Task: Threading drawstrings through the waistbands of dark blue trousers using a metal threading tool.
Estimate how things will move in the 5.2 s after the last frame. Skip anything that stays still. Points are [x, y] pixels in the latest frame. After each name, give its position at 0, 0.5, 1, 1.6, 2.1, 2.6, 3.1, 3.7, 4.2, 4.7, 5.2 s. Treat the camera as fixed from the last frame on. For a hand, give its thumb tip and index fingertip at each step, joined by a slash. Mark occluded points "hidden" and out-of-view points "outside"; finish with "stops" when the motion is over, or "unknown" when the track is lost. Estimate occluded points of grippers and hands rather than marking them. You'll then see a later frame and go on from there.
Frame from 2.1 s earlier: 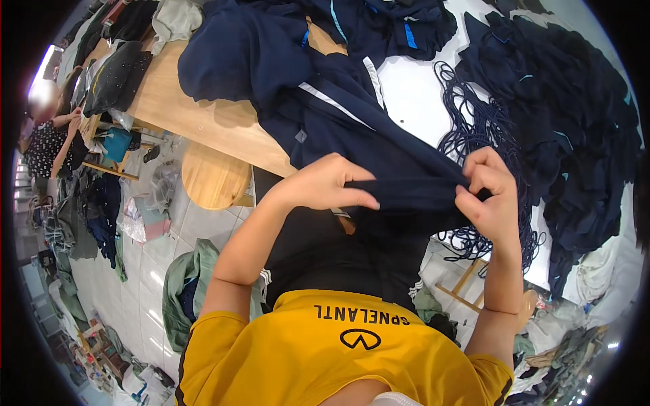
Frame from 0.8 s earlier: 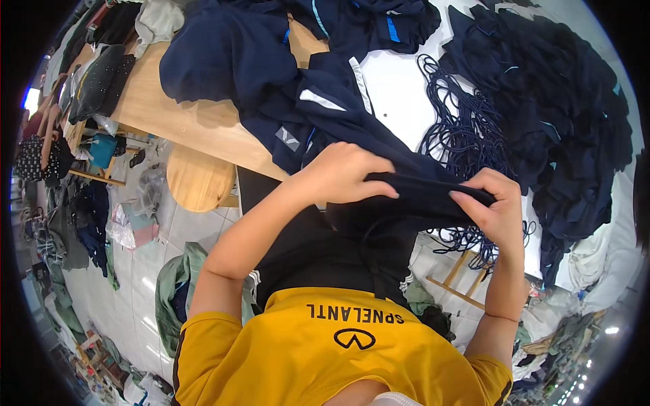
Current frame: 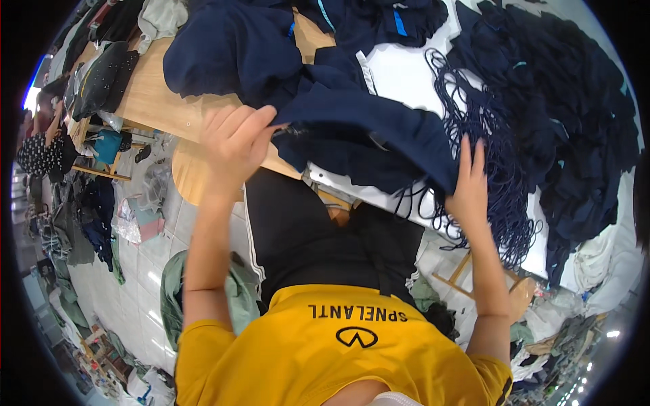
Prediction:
dark blue trousers: [366, 127] [401, 157] [392, 156] [368, 148] [395, 156] [379, 152] [360, 143] [389, 166] [373, 173] [363, 148] [365, 157]
left hand: [286, 125]/[285, 117] [420, 186]/[419, 159] [385, 202]/[379, 184] [325, 123]/[314, 114] [388, 197]/[383, 180] [388, 214]/[389, 200] [250, 142]/[262, 126] [380, 160]/[385, 129] [349, 203]/[356, 197] [392, 223]/[381, 214] [381, 217]/[367, 210]
right hand: [448, 189]/[461, 137] [474, 183]/[483, 181] [449, 190]/[460, 191] [424, 220]/[448, 165] [476, 195]/[487, 197] [450, 186]/[460, 188] [437, 210]/[450, 161] [435, 191]/[442, 185] [453, 217]/[468, 220] [407, 224]/[408, 180] [409, 224]/[428, 149]

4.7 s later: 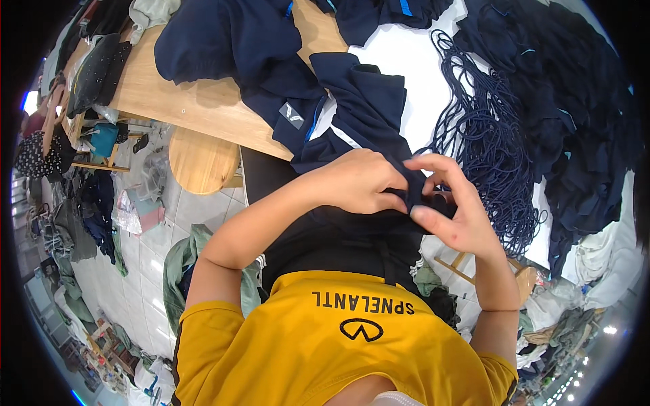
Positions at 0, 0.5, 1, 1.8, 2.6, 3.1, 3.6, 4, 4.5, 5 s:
dark blue trousers: [371, 132] [372, 141] [372, 104] [385, 146] [392, 161] [375, 118] [437, 102] [350, 113] [345, 128] [306, 99]
metal threading tool: hidden hidden hidden hidden [371, 135] [195, 125] [125, 146] [232, 74] [263, 77] hidden
navy drawstring: hidden hidden hidden hidden hidden [407, 176] [251, 116] [337, 68] [337, 95] hidden
left hand: [400, 212]/[388, 201] [388, 205]/[373, 198] [390, 166]/[396, 154] [395, 189]/[396, 193] [386, 141]/[396, 139] [111, 159]/[119, 138] [99, 148]/[101, 143] [179, 73]/[173, 78] [201, 71]/[194, 72] [181, 85]/[167, 74]
right hand: [417, 214]/[418, 168] [417, 213]/[440, 135] [413, 206]/[444, 146] [458, 188]/[468, 194] [402, 197]/[428, 156] [469, 106]/[496, 71] [488, 97]/[506, 66] [331, 106]/[323, 86] [339, 130]/[327, 108] [424, 96]/[418, 37]

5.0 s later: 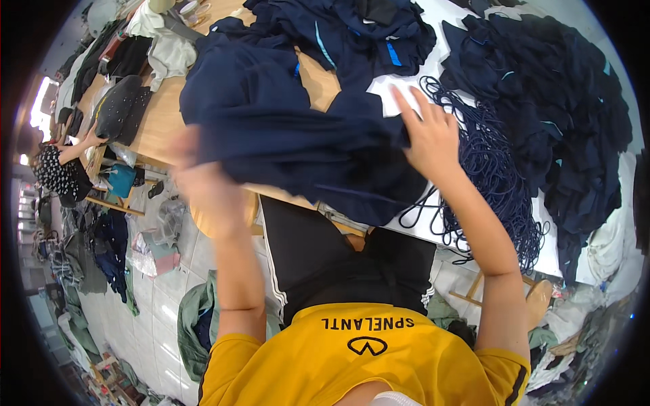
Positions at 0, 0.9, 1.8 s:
dark blue trousers: [320, 152] [551, 40] hidden
left hand: [218, 139]/[205, 128] [302, 205]/[296, 176] [309, 191]/[326, 180]
right hand: [416, 139]/[404, 90] [603, 70]/[610, 73] [355, 195]/[354, 190]

